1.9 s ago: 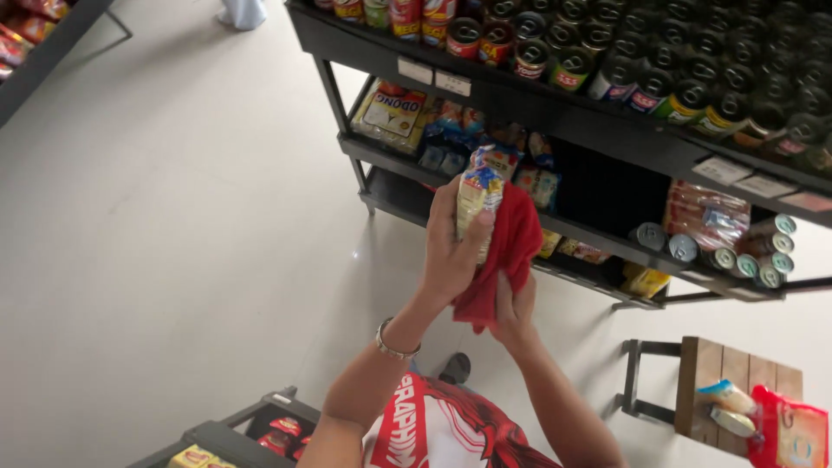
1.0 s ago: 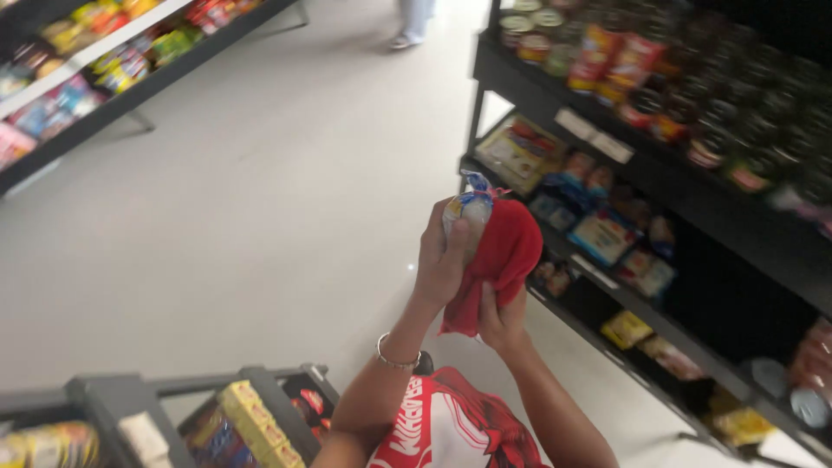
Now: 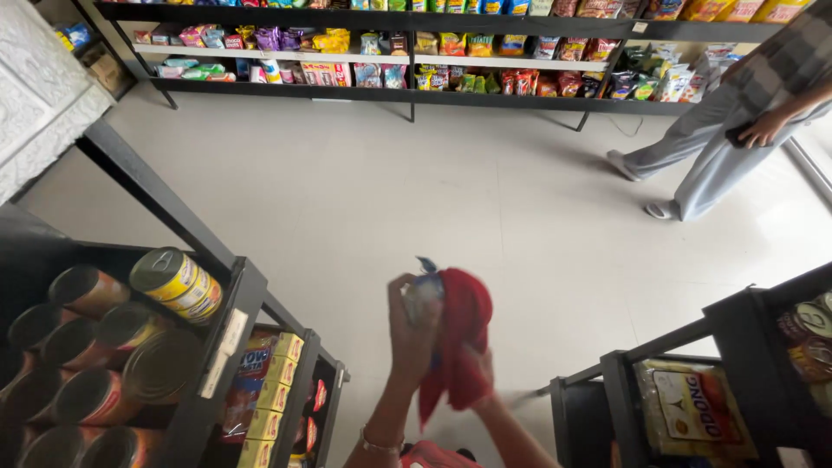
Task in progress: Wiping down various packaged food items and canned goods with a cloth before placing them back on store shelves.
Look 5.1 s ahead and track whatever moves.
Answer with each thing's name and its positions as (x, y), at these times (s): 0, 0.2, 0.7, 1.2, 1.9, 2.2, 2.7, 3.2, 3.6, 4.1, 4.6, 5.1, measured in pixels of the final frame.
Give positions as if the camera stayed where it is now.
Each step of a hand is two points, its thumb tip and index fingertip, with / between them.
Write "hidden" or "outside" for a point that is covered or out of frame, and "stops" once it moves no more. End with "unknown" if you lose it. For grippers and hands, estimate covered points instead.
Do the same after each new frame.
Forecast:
red cloth: (463, 331) (472, 320) (494, 326) (480, 299) (530, 408) outside outside outside outside outside outside outside
small blue-ended noodle pack: (422, 294) (442, 288) (470, 283) (500, 308) (538, 340) outside outside outside outside outside outside hidden
left hand: (446, 307)/(428, 282) (468, 308)/(437, 270) (474, 305)/(458, 269) (436, 302)/(460, 310) (549, 325)/(551, 331) (528, 458)/(544, 457) outside outside outside outside outside outside
right hand: (466, 337)/(461, 315) (479, 330)/(468, 308) (488, 349)/(476, 331) (485, 320)/(478, 292) (547, 387)/(551, 396) outside outside outside outside outside outside outside

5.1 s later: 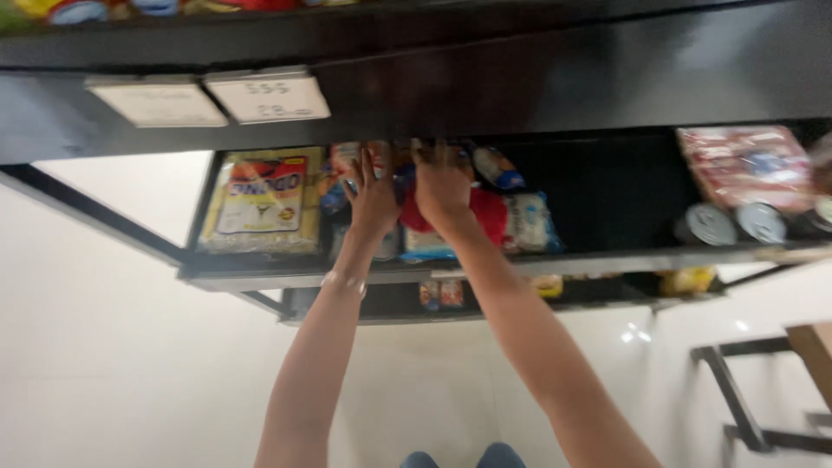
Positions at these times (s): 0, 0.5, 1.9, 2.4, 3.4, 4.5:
red cloth: (478, 212) outside outside outside hidden hidden
left hand: (393, 200)/(388, 156) outside/(598, 461) outside outside unknown
right hand: (427, 179)/(419, 146) outside outside outside unknown

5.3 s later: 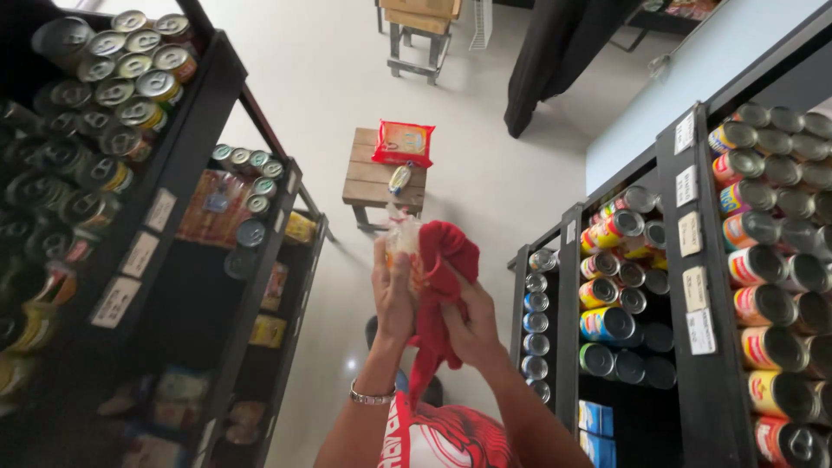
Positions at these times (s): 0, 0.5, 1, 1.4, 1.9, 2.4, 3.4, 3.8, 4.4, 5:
red cloth: (442, 286) (400, 331) (275, 425) (312, 440) outside outside outside outside outside outside
orange and white noodle pack: (402, 250) (341, 337) outside outside outside outside outside outside outside (58, 462)
left hand: (397, 248)/(404, 229) (341, 340)/(314, 310) (229, 463)/(214, 444) outside outside outside outside (283, 461)/outside outside outside
right hand: (450, 292)/(443, 256) (395, 323)/(393, 285) (258, 410)/(236, 405) (311, 431)/(284, 435) outside outside outside/(265, 453) (286, 453)/(267, 432) (243, 446)/(220, 431) (90, 433)/(79, 421)

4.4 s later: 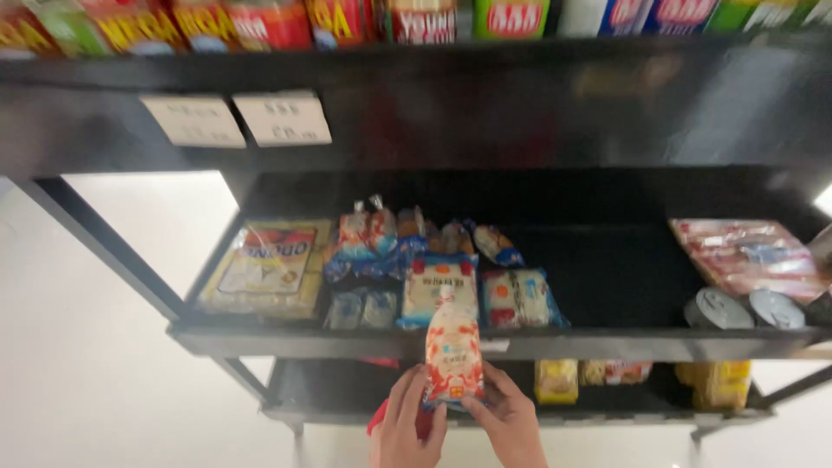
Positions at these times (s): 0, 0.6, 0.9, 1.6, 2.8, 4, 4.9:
red cloth: (397, 419) (405, 331) (407, 324) (519, 438) outside outside hidden
orange and white noodle pack: (452, 351) (441, 213) (432, 220) (481, 211) hidden hidden hidden
left hand: (439, 409)/(419, 370) (425, 252)/(428, 220) (423, 261)/(432, 238) (571, 437)/(581, 415) outside outside unknown
right hand: (465, 404)/(477, 365) (451, 235)/(459, 224) (442, 238)/(452, 230) outside/(517, 429) outside outside unknown

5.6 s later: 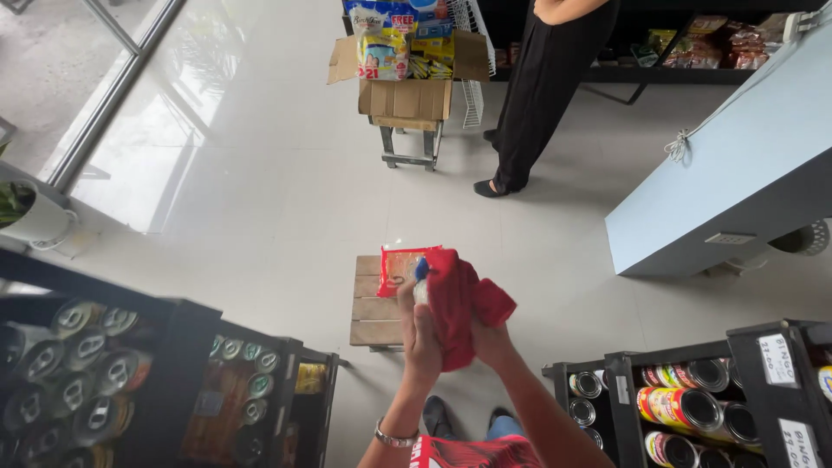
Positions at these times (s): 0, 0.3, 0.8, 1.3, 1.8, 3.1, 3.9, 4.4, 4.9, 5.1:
red cloth: (458, 302) (462, 404) (517, 439) outside outside outside (387, 444) (421, 414) outside outside
small blue-ended noodle pack: (421, 283) (394, 327) outside outside outside outside (334, 373) (367, 347) (376, 353) (434, 392)
left hand: (418, 302)/(423, 276) (390, 369)/(409, 356) outside outside outside outside (319, 424)/(348, 384) (369, 393)/(386, 367) (355, 423)/(373, 374) outside/(443, 416)
right hand: (462, 313)/(458, 296) (455, 407)/(453, 357) (502, 466)/(501, 440) outside outside/(464, 461) outside (378, 450)/(382, 407) (412, 401)/(411, 374) outside/(413, 425) outside

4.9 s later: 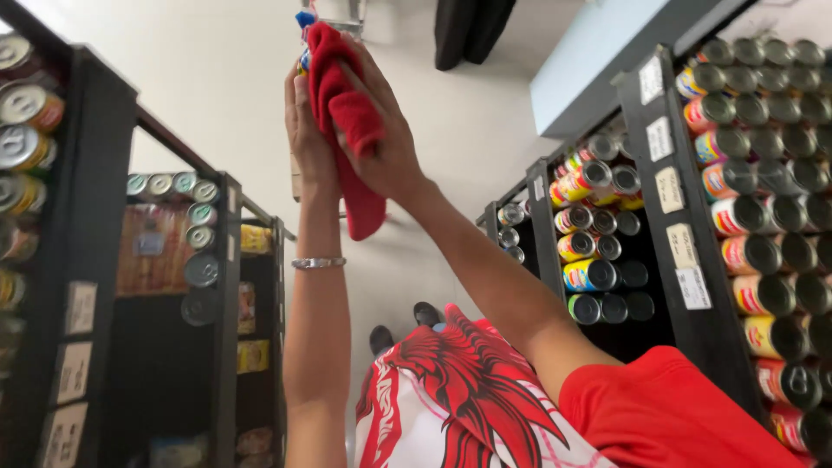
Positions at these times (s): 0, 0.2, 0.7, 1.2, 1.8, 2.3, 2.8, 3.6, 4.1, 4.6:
red cloth: (346, 117) (404, 106) (490, 155) (412, 219) (342, 403) outside outside outside outside outside
small blue-ended noodle pack: (307, 55) (370, 48) (457, 84) (320, 180) (322, 432) outside outside outside outside outside
small blue-ended noodle pack: hidden hidden hidden hidden outside outside outside (83, 460) (94, 456) (111, 460)
left hand: (292, 82)/(305, 51) (355, 75)/(373, 30) (449, 106)/(450, 69) (327, 189)/(303, 167) (306, 444)/(296, 422) outside outside outside outside outside
right hand: (341, 119)/(347, 59) (389, 124)/(403, 59) (473, 181)/(474, 149) (427, 212)/(429, 209) (309, 406)/(294, 398) outside outside outside/(87, 461) (114, 450)/(90, 442) (139, 457)/(112, 453)

